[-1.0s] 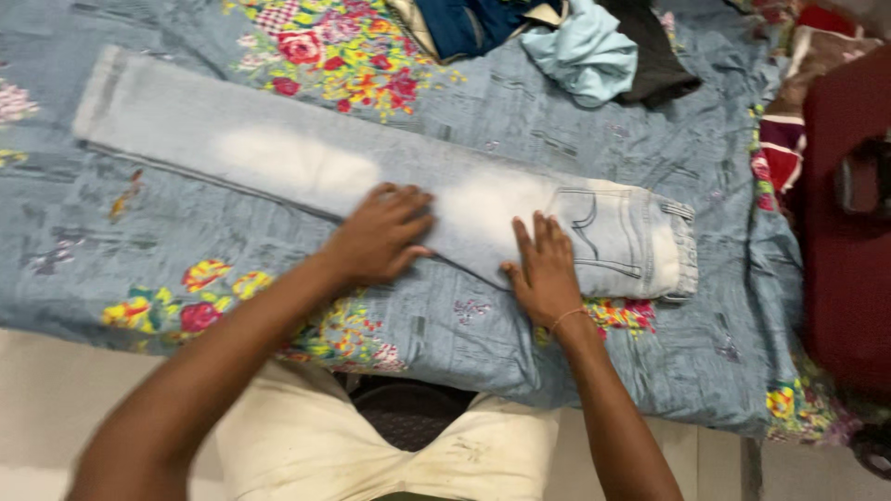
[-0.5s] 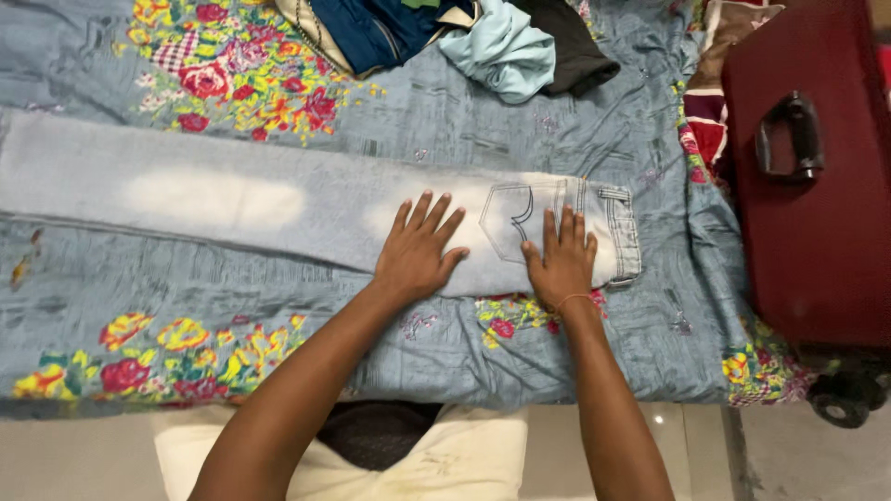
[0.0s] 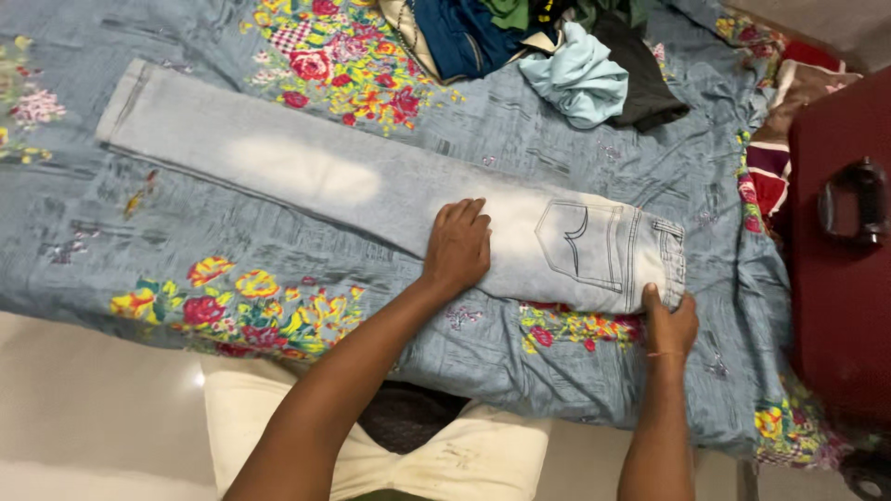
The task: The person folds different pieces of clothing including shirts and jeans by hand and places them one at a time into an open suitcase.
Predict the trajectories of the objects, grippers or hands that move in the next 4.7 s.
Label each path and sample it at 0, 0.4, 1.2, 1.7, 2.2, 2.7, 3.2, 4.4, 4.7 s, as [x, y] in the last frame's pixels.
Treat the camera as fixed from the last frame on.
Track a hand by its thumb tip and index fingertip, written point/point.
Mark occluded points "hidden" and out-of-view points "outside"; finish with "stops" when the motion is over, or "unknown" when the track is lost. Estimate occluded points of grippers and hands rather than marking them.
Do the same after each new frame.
light blue faded jeans: [418, 202] [413, 198] [368, 172] [363, 172] [362, 168] [364, 179] [458, 233] [471, 217] [469, 218]
left hand: [488, 234]/[485, 220] [482, 239]/[490, 218] [415, 197]/[413, 170] [411, 205]/[393, 162] [417, 206]/[391, 162] [426, 207]/[410, 172] [409, 221]/[409, 202] [269, 148]/[256, 157] [274, 146]/[262, 157]
right hand: [648, 285]/[686, 292] [667, 269]/[664, 264] [440, 259]/[436, 211] [420, 243]/[420, 191] [484, 205]/[517, 164] [530, 215]/[542, 193] [599, 258]/[649, 223] [440, 248]/[448, 227] [439, 248]/[447, 228]

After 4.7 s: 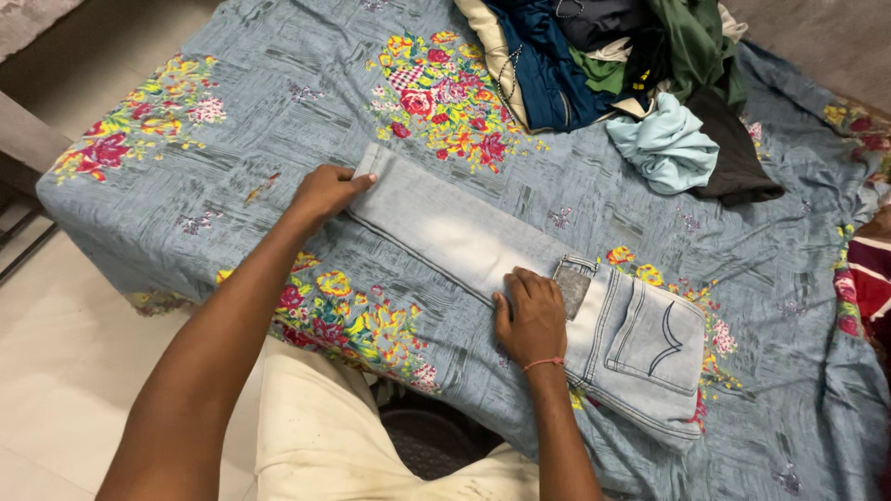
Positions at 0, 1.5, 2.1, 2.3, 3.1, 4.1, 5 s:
light blue faded jeans: [526, 273] [574, 310] [605, 297] [607, 308] [612, 324] [335, 246] [153, 168]
left hand: [372, 181]/[357, 189] [467, 245]/[446, 211] [671, 342]/[685, 303] [667, 373]/[681, 339] [595, 318]/[588, 268] [298, 267]/[266, 246] [113, 257]/[114, 228]
right hand: [498, 294]/[509, 278] [571, 295]/[580, 285] [708, 337]/[685, 292] [697, 325]/[688, 299] [631, 326]/[696, 314] [353, 210]/[381, 140] [304, 183]/[291, 133]

